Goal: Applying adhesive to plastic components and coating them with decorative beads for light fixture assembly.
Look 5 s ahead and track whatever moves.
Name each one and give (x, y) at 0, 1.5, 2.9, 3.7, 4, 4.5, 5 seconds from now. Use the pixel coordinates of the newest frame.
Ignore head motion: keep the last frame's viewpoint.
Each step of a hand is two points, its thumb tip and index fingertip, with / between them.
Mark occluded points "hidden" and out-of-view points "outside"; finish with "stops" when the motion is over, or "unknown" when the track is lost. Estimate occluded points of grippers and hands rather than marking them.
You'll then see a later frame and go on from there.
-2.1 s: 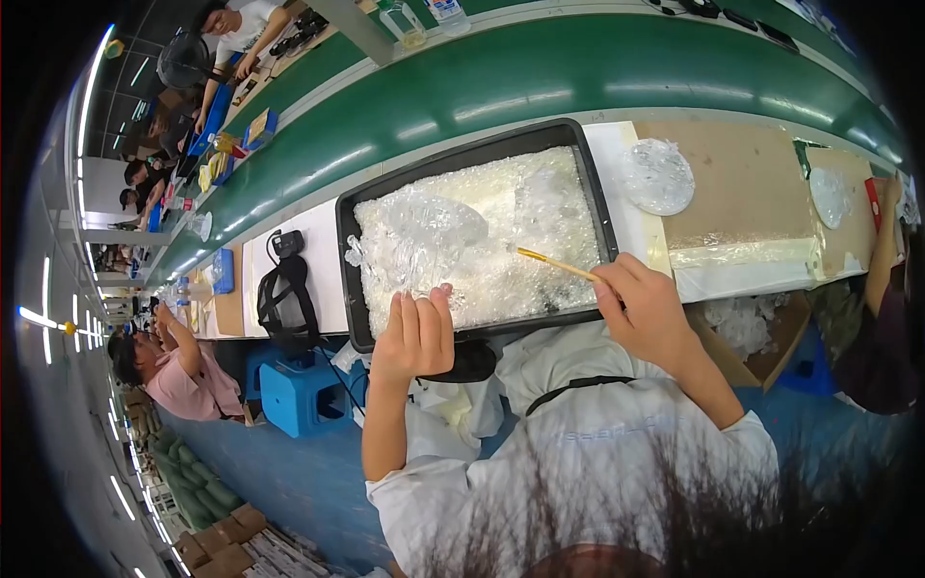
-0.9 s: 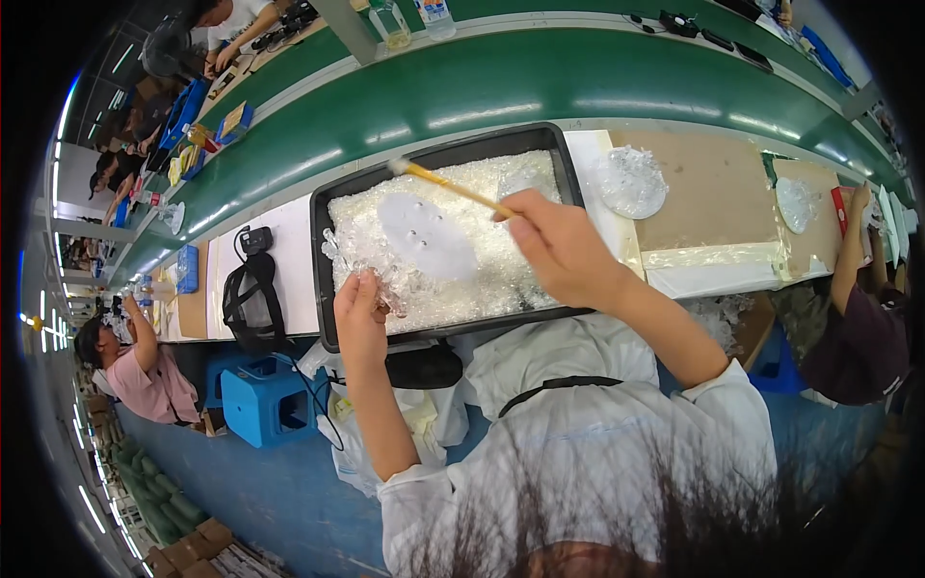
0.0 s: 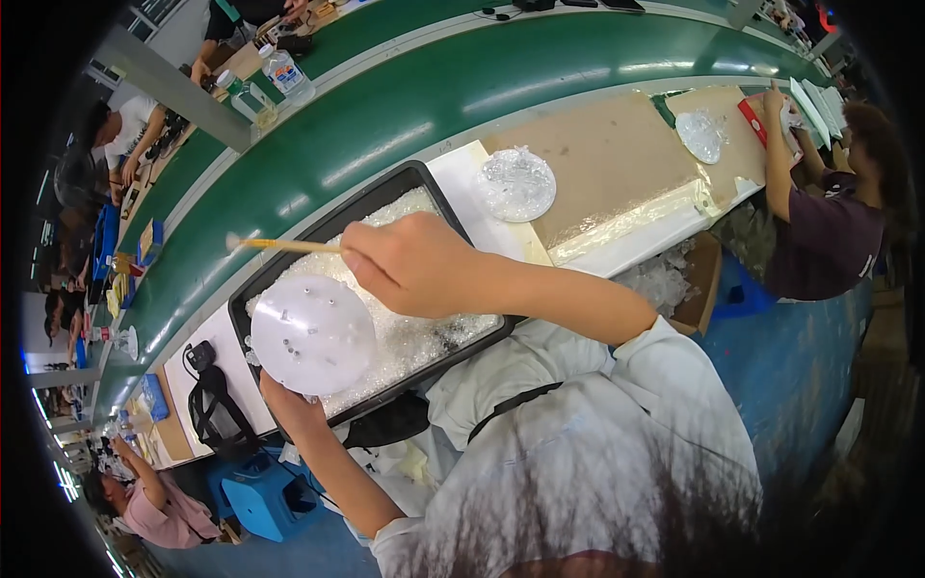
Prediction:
small wooden-handled brush: (303, 247) (400, 224) hidden (328, 314) (312, 288) (284, 240) (345, 221)
clear plastic ornament with round base: (312, 335) (351, 303) (322, 270) (355, 270) (362, 279) (344, 287) (333, 294)
left hand: (267, 353)/(275, 327) (301, 310)/(315, 289) (275, 307)/(292, 281) (297, 294)/(324, 299) (304, 298)/(329, 295) (302, 296)/(318, 268) (282, 294)/(308, 266)
right hand: (351, 272)/(364, 266) (438, 288)/(446, 293) (426, 305)/(409, 328) (377, 327)/(413, 351) (363, 291)/(389, 325) (359, 242)/(395, 286) (369, 214)/(408, 259)

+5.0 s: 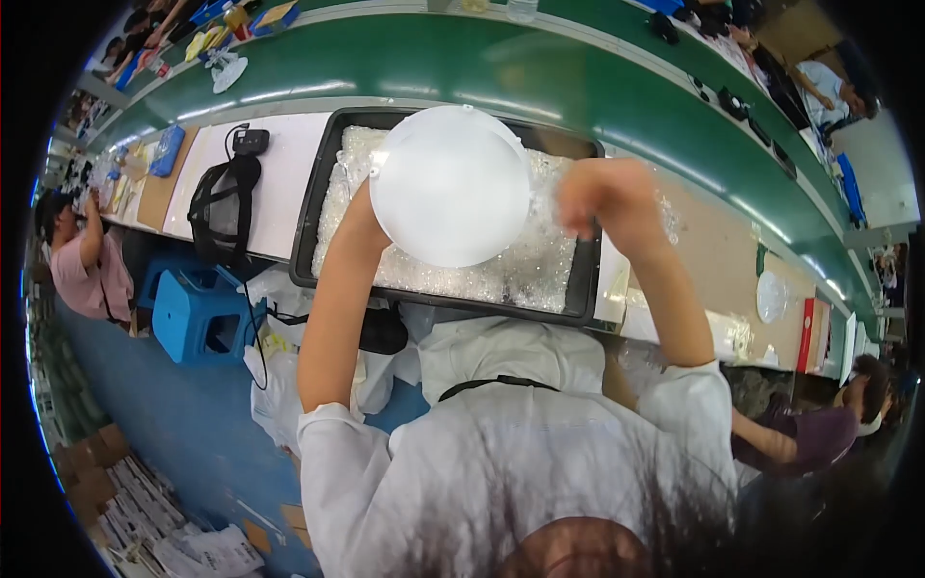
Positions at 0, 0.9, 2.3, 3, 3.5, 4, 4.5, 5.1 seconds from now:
small wooden-handled brush: (575, 149) (640, 205) (567, 250) (581, 237) (557, 228) (538, 232) (546, 236) (525, 231)
clear plastic ornament with round base: (451, 188) (438, 187) (414, 182) (433, 187) (436, 182) (441, 181) (443, 182) (454, 192)
left hand: (410, 150)/(445, 148) (421, 249)/(412, 243) (419, 246)/(445, 260) (440, 255)/(462, 259) (439, 257)/(458, 263) (445, 255)/(463, 263) (447, 256)/(465, 264) (456, 271)/(475, 270)
right hand: (594, 161)/(574, 216) (698, 260)/(637, 279) (660, 297)/(597, 290) (683, 280)/(616, 274) (641, 262)/(579, 265) (601, 293)/(563, 275) (591, 292)/(574, 274) (548, 291)/(545, 263)

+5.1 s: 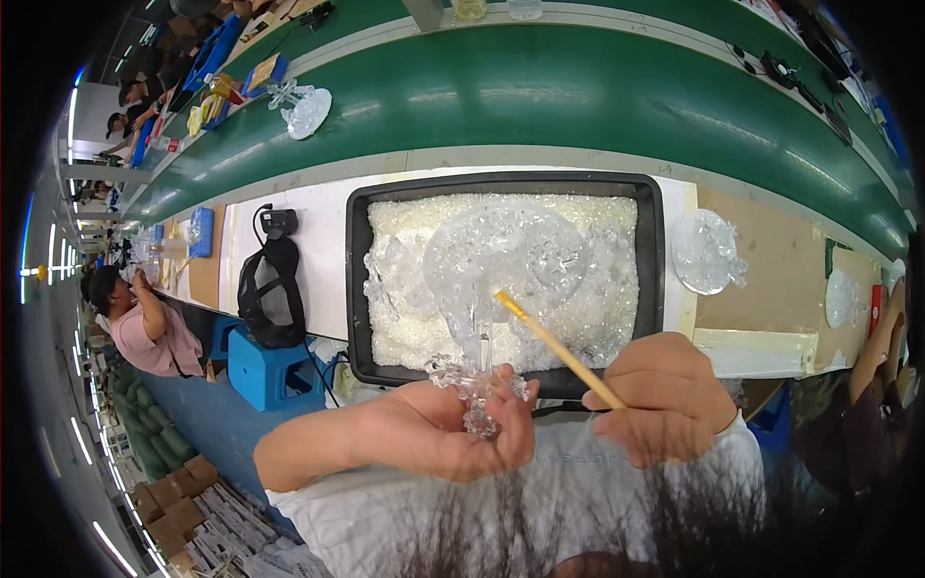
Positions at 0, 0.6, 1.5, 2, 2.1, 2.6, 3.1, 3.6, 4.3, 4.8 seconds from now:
small wooden-handled brush: (575, 366) (583, 356) (611, 324) (638, 322) (609, 318) (622, 296) (784, 267) (827, 337) (797, 345) (765, 307)
clear plastic ornament with round base: (499, 289) (500, 287) (498, 293) (502, 288) (504, 292) (503, 294) (509, 259) (786, 235) (779, 231) (779, 231)
clear plastic ornament with round base: (303, 110) (303, 110) (303, 110) (303, 110) (303, 110) (303, 110) (303, 110) (303, 110) (303, 110) (434, 73)
left hand: (511, 379)/(529, 381) (507, 383)/(526, 383) (496, 375)/(520, 390) (495, 376)/(521, 383) (492, 374)/(524, 383) (477, 376)/(517, 382) (448, 331)/(498, 305) (790, 209)/(801, 212) (769, 191)/(785, 180) (404, 56)/(403, 42)
right hand: (597, 435)/(594, 408) (602, 429)/(597, 405) (663, 401)/(611, 357) (689, 402)/(635, 366) (648, 365)/(621, 346) (665, 321)/(628, 313) (850, 334)/(810, 301) (844, 395)/(837, 370) (820, 387)/(811, 365) (641, 307)/(635, 288)

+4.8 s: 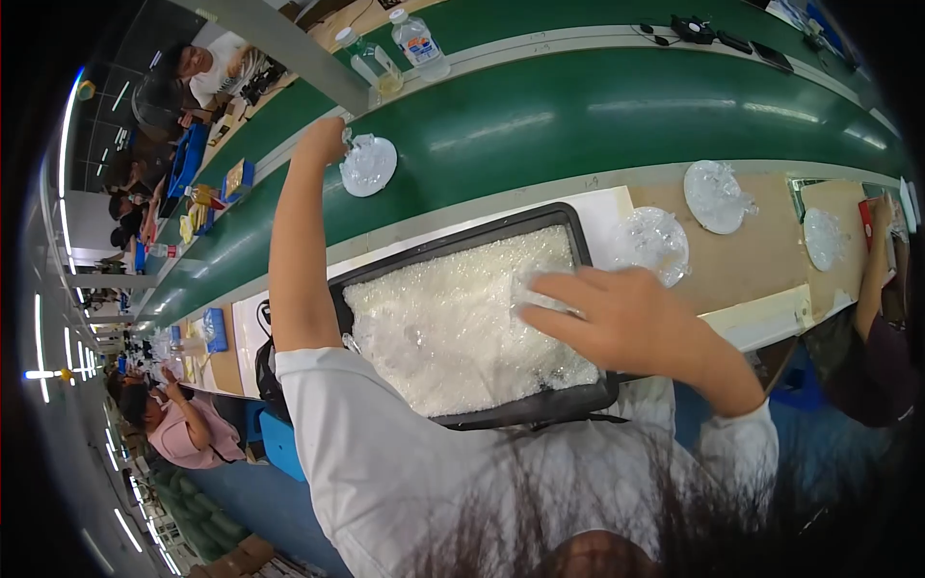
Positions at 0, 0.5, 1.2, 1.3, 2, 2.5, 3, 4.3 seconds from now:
small wooden-handled brush: (717, 285) (617, 256) (618, 252) (616, 247) (669, 258) hidden hidden hidden
clear plastic ornament with round base: (366, 162) (361, 205) (404, 325) (405, 326) (431, 345) (446, 344) (472, 352) (492, 341)
clear plastic ornament with round base: (542, 289) (523, 286) (526, 272) (524, 270) (539, 284) (555, 270) (583, 264) (564, 284)
left hand: (343, 148)/(338, 134) (327, 184)/(330, 173) (381, 288)/(376, 278) (384, 285)/(379, 274) (417, 276)/(415, 268) (431, 280)/(425, 273) (440, 286)/(435, 277) (458, 292)/(456, 284)
right hand: (565, 331)/(553, 317) (566, 320)/(543, 310) (574, 310)/(550, 313) (572, 309)/(548, 313) (588, 291)/(578, 283) (596, 282)/(613, 273) (625, 290)/(631, 291) (616, 301)/(616, 302)

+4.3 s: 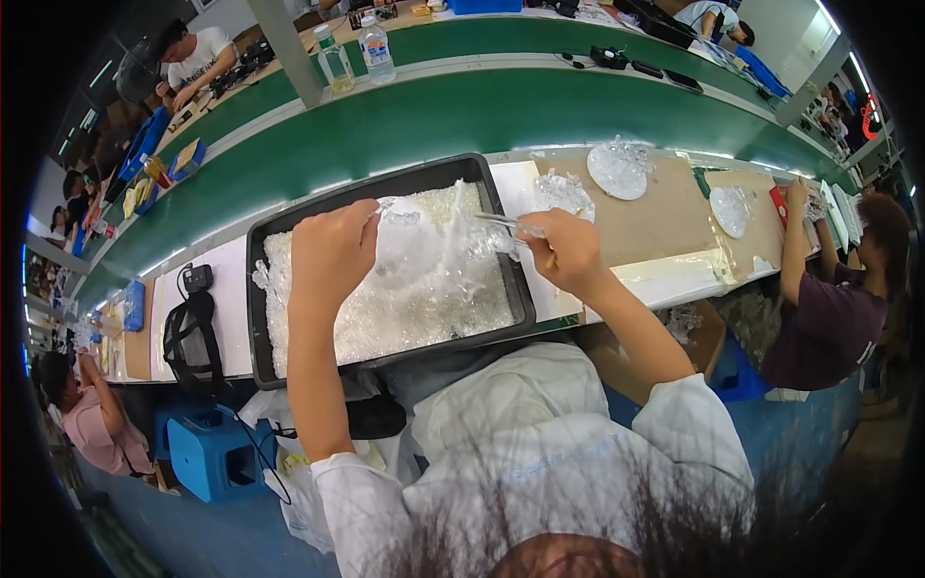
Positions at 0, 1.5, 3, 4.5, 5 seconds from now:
small wooden-handled brush: hidden hidden (594, 226) hidden (662, 271)
clear plastic ornament with round base: (402, 241) (406, 237) (417, 232) (411, 237) (432, 231)
clear plastic ornament with round base: (474, 231) (485, 242) (488, 241) (501, 243) (598, 188)
left hand: (374, 218)/(372, 210) (383, 220)/(382, 214) (392, 225)/(394, 216) (390, 218)/(389, 213) (411, 210)/(412, 203)
right hand: (525, 234)/(523, 223) (535, 243)/(530, 231) (531, 243)/(530, 237) (534, 238)/(538, 254) (648, 203)/(641, 213)

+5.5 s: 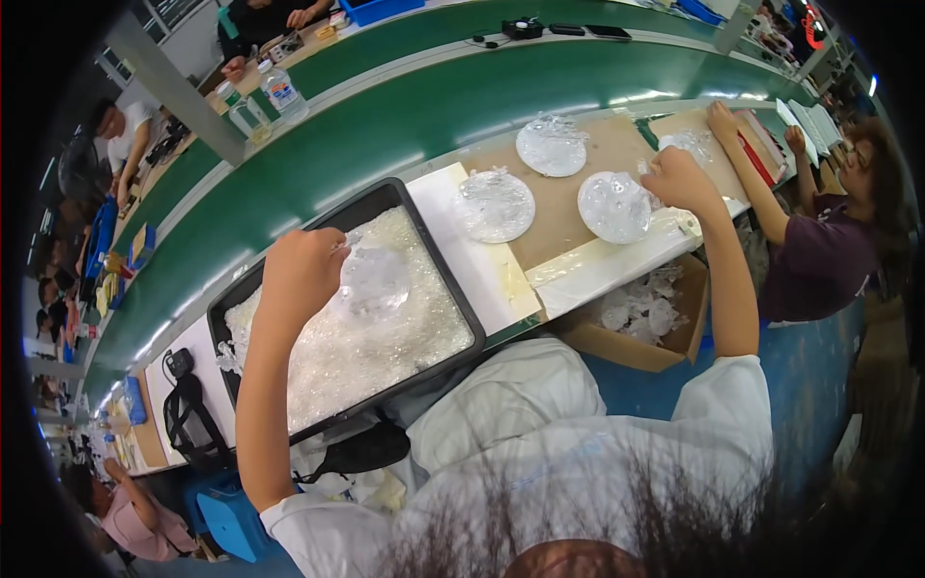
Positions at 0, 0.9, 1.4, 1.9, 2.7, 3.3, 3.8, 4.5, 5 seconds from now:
small wooden-handled brush: hidden hidden (417, 201) (424, 209) (335, 252) (330, 246) (378, 249) (313, 248) (273, 249)
clear plastic ornament with round base: (370, 277) (366, 286) (371, 293) (386, 294) (381, 284) (382, 276) (368, 304) (367, 290) (367, 290)
clear plastic ornament with round base: (619, 205) (598, 200) (598, 200) (598, 200) (598, 200) (598, 200) (598, 200) (598, 200) hidden
clear plastic ornament with round base: (236, 351) (236, 351) (265, 350) (314, 331) (322, 315) (303, 307) (261, 320) (233, 311) (223, 323)
left hand: (340, 251)/(338, 248) (275, 284)/(255, 247) (246, 350)/(239, 338) (277, 332)/(275, 313) (305, 355)/(319, 321) (279, 355)/(264, 332) (252, 352)/(246, 342) (230, 348)/(223, 341) (229, 368)/(222, 359)
right hand: (643, 177)/(663, 187) (645, 189)/(638, 172) (352, 274)/(348, 258) (370, 259)/(363, 260) (364, 252)/(363, 250) (349, 260)/(369, 253) (348, 265)/(352, 264) (310, 246)/(344, 228) (262, 256)/(284, 252)

